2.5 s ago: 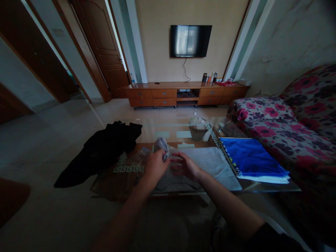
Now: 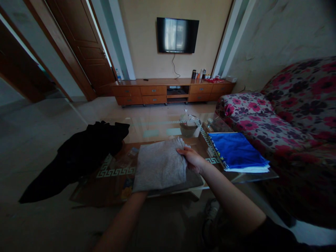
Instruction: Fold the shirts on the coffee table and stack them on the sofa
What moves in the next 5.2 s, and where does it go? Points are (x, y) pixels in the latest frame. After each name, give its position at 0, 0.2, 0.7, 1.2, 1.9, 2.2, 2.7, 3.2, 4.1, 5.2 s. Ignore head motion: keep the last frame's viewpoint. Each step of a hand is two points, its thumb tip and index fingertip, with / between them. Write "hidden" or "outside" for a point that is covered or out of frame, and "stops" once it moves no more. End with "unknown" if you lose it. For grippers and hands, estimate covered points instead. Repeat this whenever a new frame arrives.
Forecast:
grey shirt: hidden (164, 166) (170, 167) (172, 168) (173, 168) (173, 169) (173, 169) (173, 170) (173, 173) (169, 164)

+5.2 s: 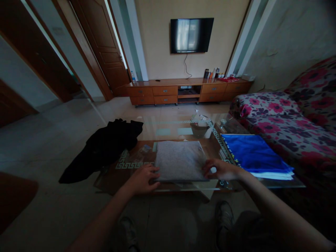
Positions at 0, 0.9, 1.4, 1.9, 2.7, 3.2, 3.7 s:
grey shirt: (181, 161) (181, 161) (181, 163) (181, 163) (232, 132) (255, 133) (257, 138)
left hand: (159, 182)/(161, 179) (178, 182)/(181, 167) (185, 202)/(188, 177) (184, 205)/(188, 197) (181, 234)/(177, 229) stops
right hand: (205, 175)/(204, 175) (186, 162)/(187, 150) (196, 156)/(203, 152) (194, 151)/(196, 153) (225, 104)/(233, 102) (254, 101)/(260, 97) (257, 108)/(263, 107)

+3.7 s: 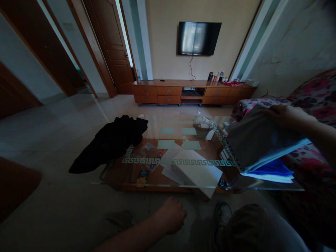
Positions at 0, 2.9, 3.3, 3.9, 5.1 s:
grey shirt: (261, 140) (261, 155) stops
black T-shirt with chest pocket: (96, 150) (100, 142) (177, 152) (185, 157) (175, 166)
left hand: (183, 225)/(180, 220) (110, 127)/(111, 124) (168, 142)/(170, 138) (168, 151)/(176, 154) (175, 154)/(177, 154)
right hand: (262, 112)/(268, 112) (206, 148)/(204, 147) (184, 169)/(183, 154) (194, 146)/(189, 147) (179, 166)/(176, 159)

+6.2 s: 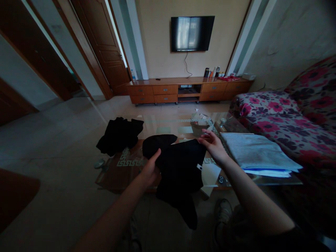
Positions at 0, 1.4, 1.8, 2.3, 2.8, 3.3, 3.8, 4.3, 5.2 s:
black T-shirt with chest pocket: (176, 172) (181, 161) (178, 177) (178, 191) (178, 169) (170, 167) (174, 171) (176, 172) (173, 181)
left hand: (162, 150)/(167, 150) (166, 177)/(169, 174) (164, 167)/(159, 141) (170, 189)/(175, 177) (158, 158)/(157, 152) (143, 154)/(145, 145) (143, 154)/(142, 153) (139, 151)/(136, 151) (111, 156)/(109, 154)
right hand: (198, 139)/(201, 131) (191, 150)/(191, 148) (187, 171)/(190, 174) (189, 171)/(195, 177) (202, 151)/(189, 148) (212, 135)/(209, 132) (201, 144)/(202, 138) (216, 148)/(215, 149) (242, 136)/(244, 137)

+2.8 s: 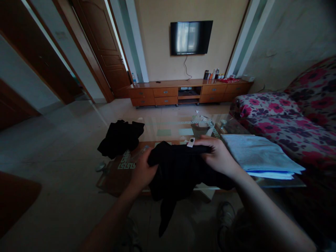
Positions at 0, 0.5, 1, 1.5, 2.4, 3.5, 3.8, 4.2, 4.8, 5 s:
black T-shirt with chest pocket: (180, 172) (171, 169) (175, 174) (177, 174) (174, 184) (187, 199) (187, 185) (183, 160) (180, 158) (180, 162)
left hand: (159, 160)/(158, 154) (144, 156)/(146, 147) (144, 157)/(143, 156) (140, 153)/(137, 154) (113, 159)/(111, 157) (31, 144)/(49, 133) (33, 138)/(37, 126) (108, 111)/(104, 108) (146, 122)/(144, 120) (151, 133)/(152, 125)
right hand: (203, 153)/(190, 150) (213, 137)/(210, 134) (202, 146)/(203, 140) (217, 150)/(216, 151) (242, 138)/(245, 139) (317, 116)/(309, 117) (331, 118)/(312, 111) (271, 103)/(267, 104) (218, 118)/(219, 120) (212, 128)/(215, 124)

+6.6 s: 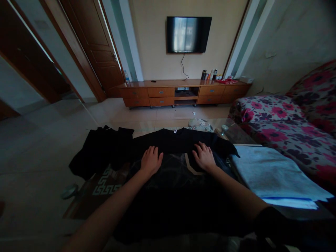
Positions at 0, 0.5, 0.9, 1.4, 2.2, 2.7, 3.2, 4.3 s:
black T-shirt with chest pocket: (177, 180) (175, 185) (174, 193) (173, 188) (174, 197) (175, 192) (176, 193) (177, 189)
left hand: (162, 153)/(158, 148) (152, 185)/(152, 171) (127, 175)/(126, 167) (114, 172)/(105, 174) (117, 160)/(115, 155) (124, 195)/(135, 171) (129, 182)/(128, 184) (149, 162)/(145, 152)
right hand: (194, 150)/(195, 145) (197, 175)/(198, 162) (198, 178)/(199, 165) (197, 175)/(200, 164) (197, 175)/(200, 164) (198, 175)/(200, 164) (197, 175)/(200, 164) (199, 171)/(201, 162)

